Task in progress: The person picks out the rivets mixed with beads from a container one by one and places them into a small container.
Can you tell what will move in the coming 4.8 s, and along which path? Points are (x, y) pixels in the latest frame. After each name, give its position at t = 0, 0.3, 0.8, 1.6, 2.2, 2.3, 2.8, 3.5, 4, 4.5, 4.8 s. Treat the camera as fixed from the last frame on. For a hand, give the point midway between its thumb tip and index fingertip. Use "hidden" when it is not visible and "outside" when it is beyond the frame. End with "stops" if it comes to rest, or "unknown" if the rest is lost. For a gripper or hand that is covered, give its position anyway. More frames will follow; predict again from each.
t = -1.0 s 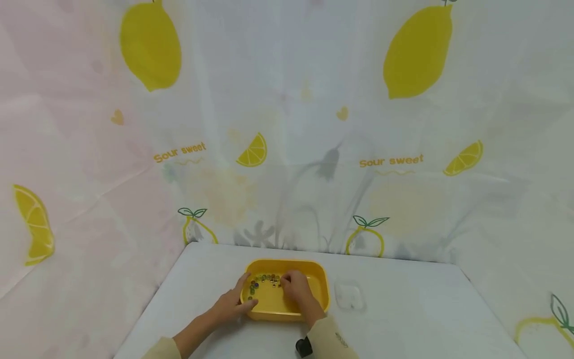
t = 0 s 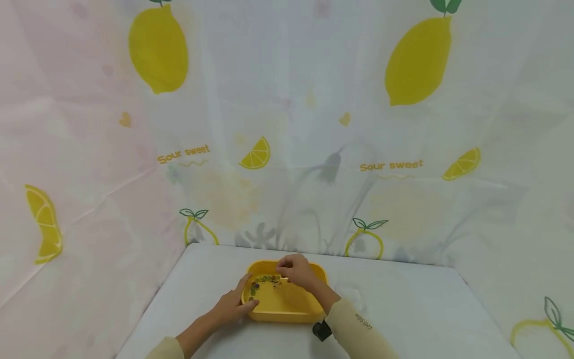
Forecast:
small metal rivet: (277, 269) (283, 269) (303, 267) (328, 268) (338, 275) (339, 277) (345, 279) (348, 280) stops
right hand: (271, 270) (277, 269) (298, 266) (324, 269) (335, 278) (336, 275) (343, 280) (346, 281) (346, 285) unknown

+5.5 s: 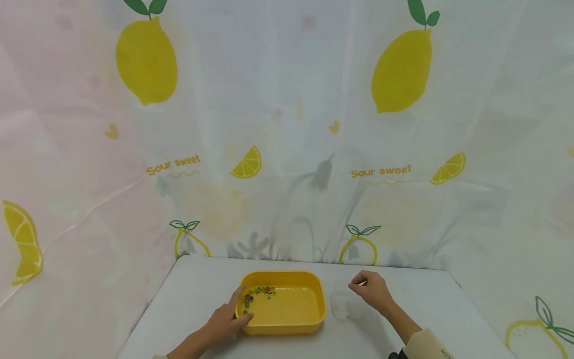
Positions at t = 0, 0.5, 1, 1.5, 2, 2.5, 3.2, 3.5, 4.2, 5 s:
right hand: (346, 287) (347, 289) (344, 285) (345, 290) (346, 291) (346, 291) (344, 291) (344, 291) (353, 277) (356, 270)

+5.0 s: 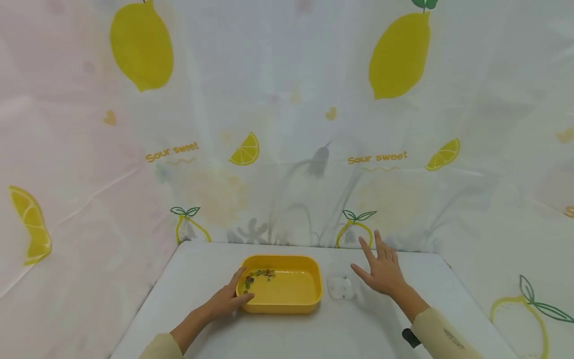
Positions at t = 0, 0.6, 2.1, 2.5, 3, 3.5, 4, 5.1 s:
right hand: (351, 254) (325, 253) (288, 266) (280, 268) (270, 271) (268, 272) (263, 275) (249, 278)

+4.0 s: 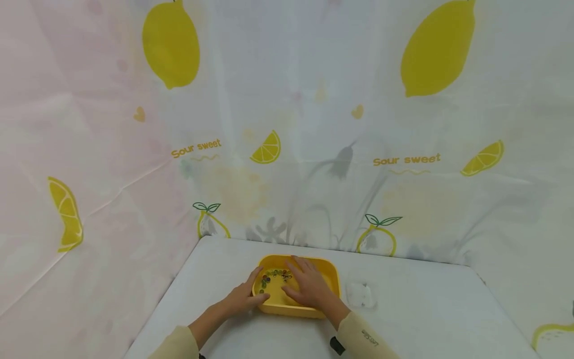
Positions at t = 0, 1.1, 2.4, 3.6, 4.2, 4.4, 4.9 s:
small metal rivet: hidden hidden (274, 281) hidden (273, 275) (276, 267) (296, 257)
right hand: (279, 275) (265, 278) (268, 283) unknown

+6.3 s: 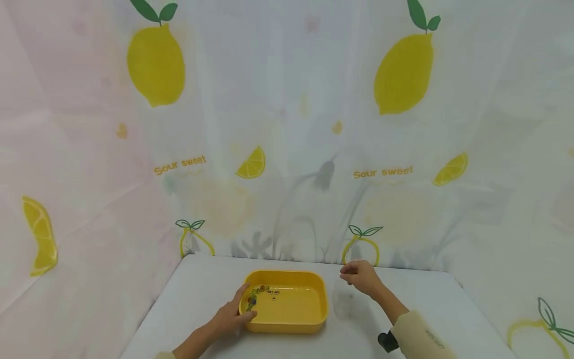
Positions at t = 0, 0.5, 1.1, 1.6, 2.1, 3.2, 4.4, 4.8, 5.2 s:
small metal rivet: (341, 276) (348, 280) (350, 285) (352, 287) (351, 289) hidden hidden hidden hidden
right hand: (337, 275) (344, 279) (347, 284) (349, 286) (348, 288) (390, 281) (369, 276) (348, 273) (318, 276)

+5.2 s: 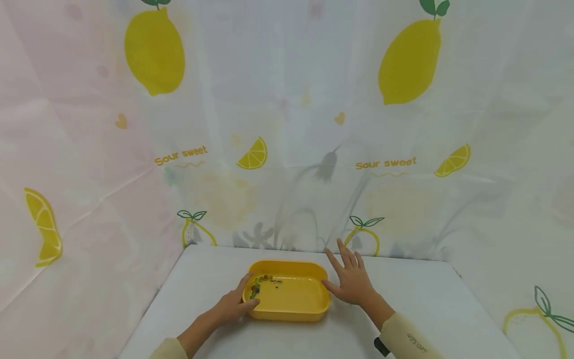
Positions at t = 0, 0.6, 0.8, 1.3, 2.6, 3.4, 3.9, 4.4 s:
right hand: (320, 267) (284, 274) (276, 277) (269, 285) (272, 287) (273, 288) (278, 287) (280, 278)

